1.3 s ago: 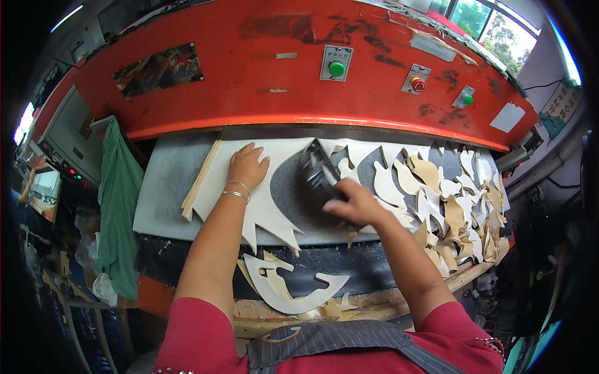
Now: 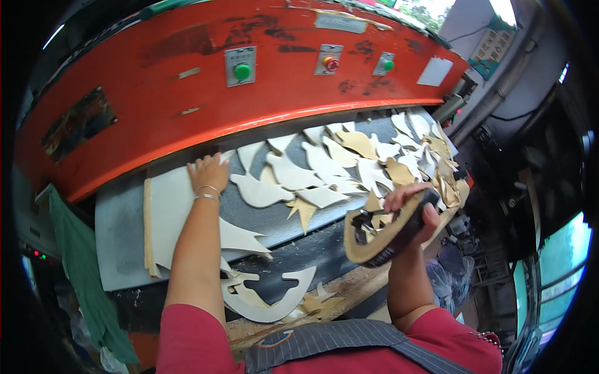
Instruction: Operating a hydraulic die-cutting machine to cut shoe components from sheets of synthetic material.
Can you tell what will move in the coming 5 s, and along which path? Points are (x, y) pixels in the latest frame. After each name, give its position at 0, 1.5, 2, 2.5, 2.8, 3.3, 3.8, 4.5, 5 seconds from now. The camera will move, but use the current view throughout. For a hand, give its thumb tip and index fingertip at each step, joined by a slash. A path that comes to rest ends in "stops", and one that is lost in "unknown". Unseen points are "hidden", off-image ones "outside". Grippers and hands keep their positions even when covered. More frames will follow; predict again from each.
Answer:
black curved metal cutting die: (395, 227) (340, 262) (327, 273) (335, 281) (343, 271) (331, 299) (340, 262) (364, 228) (343, 248)
bunch of white U-shaped cut pieces: (376, 241) (367, 272) (344, 284) (348, 290) (359, 277) (344, 299) (369, 270) (349, 279) (334, 286)
left hand: (228, 164)/(217, 155) (376, 293)/(349, 267) (354, 298)/(339, 281) (357, 294)/(342, 278) (364, 290)/(349, 273) (342, 319)/(344, 306) (343, 284)/(338, 268) (297, 263)/(296, 247) (292, 290)/(312, 294)
right hand: (429, 208)/(410, 191) (359, 294)/(330, 248) (370, 289)/(335, 264) (379, 294)/(344, 268) (377, 292)/(348, 264) (381, 301)/(342, 276) (386, 259)/(334, 237) (369, 239)/(358, 253) (355, 288)/(336, 267)

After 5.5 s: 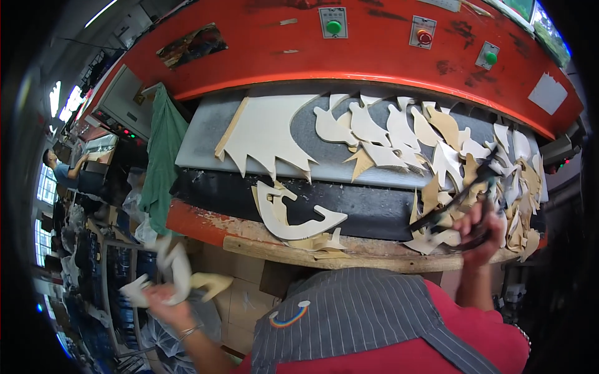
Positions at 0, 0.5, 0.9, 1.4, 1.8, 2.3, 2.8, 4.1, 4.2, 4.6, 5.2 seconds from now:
black curved metal cutting die: (459, 206) (396, 200) (389, 198) (334, 147) (287, 125) (282, 123) (280, 122) hidden hidden hidden hidden
bunch of white U-shaped cut pieces: (170, 280) (264, 252) (288, 232) (274, 222) stops
left hand: (142, 289)/(150, 293) (188, 195)/(217, 200) (267, 195)/(279, 200) (248, 155)/(247, 145) (271, 162)/(271, 152) (261, 125)/(257, 116) (259, 126)/(259, 114) (290, 121)/(296, 119) (304, 119)/(310, 115) (367, 97)/(355, 115) (264, 229)/(262, 230)
right hand: (492, 217)/(479, 205) (378, 220)/(389, 199) (407, 190)/(410, 185) (350, 151)/(361, 152) (301, 120)/(308, 121) (284, 164)/(302, 144) (284, 169)/(291, 146) (436, 121)/(455, 104) (477, 118)/(487, 105) (549, 127)/(557, 138) (327, 258)/(333, 241)

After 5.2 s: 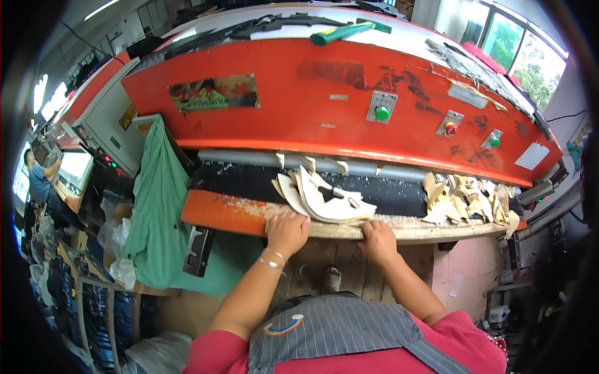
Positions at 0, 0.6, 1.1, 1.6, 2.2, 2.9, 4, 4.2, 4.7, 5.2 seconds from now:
black curved metal cutting die: hidden (300, 179) (298, 186) (334, 197) (333, 202) (327, 204) (358, 297) (365, 305) (394, 306) (405, 310)
bunch of white U-shaped cut pieces: hidden hidden hidden hidden (319, 217) (310, 221) hidden hidden hidden (379, 308)
left hand: (306, 221)/(302, 225) (286, 243)/(285, 242) (273, 185)/(279, 174) (279, 183)/(281, 176) (322, 175)/(307, 175) (321, 163)/(303, 163) (359, 297)/(369, 263) (353, 305)/(368, 278) (378, 320)/(385, 297) (402, 335)/(400, 307)
right hand: (358, 246)/(363, 228) (357, 260)/(364, 248) (282, 210)/(299, 193) (340, 209)/(346, 197) (338, 180)/(333, 171) (332, 183)/(324, 171) (355, 294)/(362, 288) (359, 303)/(361, 298) (374, 324)/(388, 276) (380, 322)/(389, 292)

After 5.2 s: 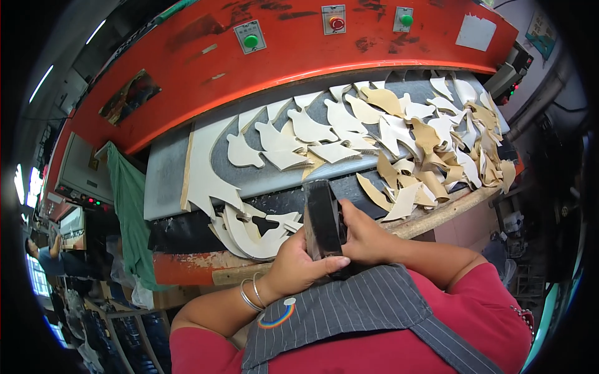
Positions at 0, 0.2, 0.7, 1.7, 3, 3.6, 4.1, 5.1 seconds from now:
black curved metal cutting die: (324, 224) (335, 215) (365, 210) (369, 214) (344, 187) (356, 164) (357, 168) (207, 154)
bunch of white U-shaped cut pieces: (311, 234) (319, 223) (345, 221) (334, 231) (282, 260) (185, 273) (259, 247) (262, 243)
left hand: (346, 263)/(338, 227) (359, 245)/(347, 215) (364, 231)/(367, 232) (365, 257)/(376, 227) (251, 242)/(276, 255) (130, 257)/(152, 251) (222, 220)/(234, 224) (197, 174)/(188, 164)
right hand: (324, 252)/(328, 214) (329, 234)/(331, 203) (377, 231)/(342, 196) (376, 253)/(354, 197) (353, 247)/(332, 206) (359, 201)/(361, 159) (380, 204)/(383, 156) (210, 187)/(232, 152)

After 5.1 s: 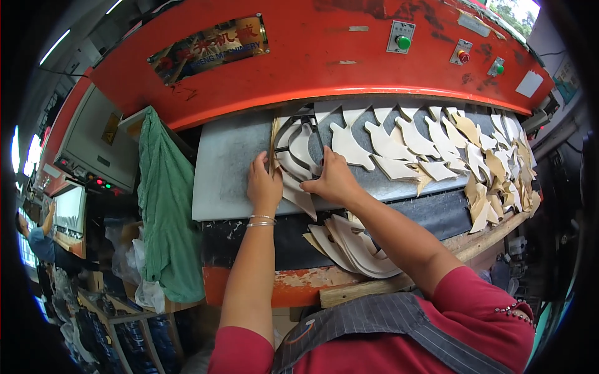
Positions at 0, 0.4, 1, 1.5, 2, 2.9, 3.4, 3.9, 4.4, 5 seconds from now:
black curved metal cutting die: (299, 145) (301, 148) (306, 160) (307, 157) (304, 155) (302, 150) (358, 162) (455, 232) (454, 230) (355, 167)
layered white synthetic sheets: (287, 164) (287, 164) (287, 164) (287, 164) (287, 164) (282, 166) (294, 164) (274, 182) (275, 194) (280, 186)
left hand: (277, 167)/(264, 153) (275, 171)/(268, 150) (270, 172)/(265, 156) (272, 169)/(268, 157) (271, 171)/(268, 153) (277, 180)/(267, 183) (275, 192)/(270, 199) (247, 250)/(247, 248) (257, 208)/(243, 207) (267, 220)/(255, 211)
right hand: (305, 186)/(331, 148) (308, 193)/(331, 153) (335, 207)/(338, 166) (335, 201)/(338, 174) (330, 201)/(334, 174) (302, 192)/(325, 150) (366, 203)/(370, 152) (459, 274)/(466, 229) (444, 227)/(454, 210) (365, 182)/(334, 178)

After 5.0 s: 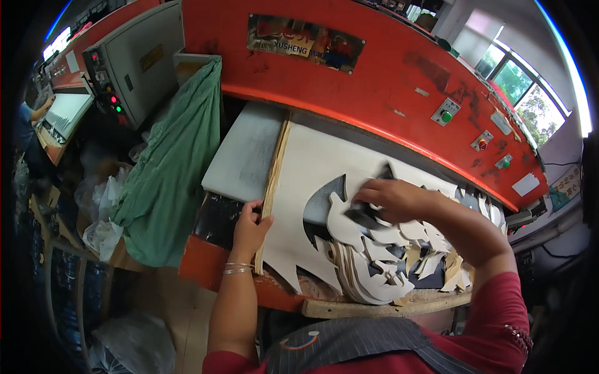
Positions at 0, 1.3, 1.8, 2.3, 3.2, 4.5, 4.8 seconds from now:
black curved metal cutting die: (376, 198) (307, 151) (303, 153) (309, 153) (309, 153) (309, 153) (318, 122)
left hand: (269, 218)/(259, 206) (284, 197)/(279, 194) (277, 196)/(273, 194) (276, 178)/(269, 172) (419, 178)/(409, 185) (286, 148)/(278, 133) (286, 157)/(275, 144)
right hand: (379, 213)/(355, 201) (319, 182)/(326, 169) (316, 182)/(322, 169) (342, 174)/(348, 148) (491, 191)/(492, 189) (322, 150)/(320, 145) (299, 159)/(302, 155)

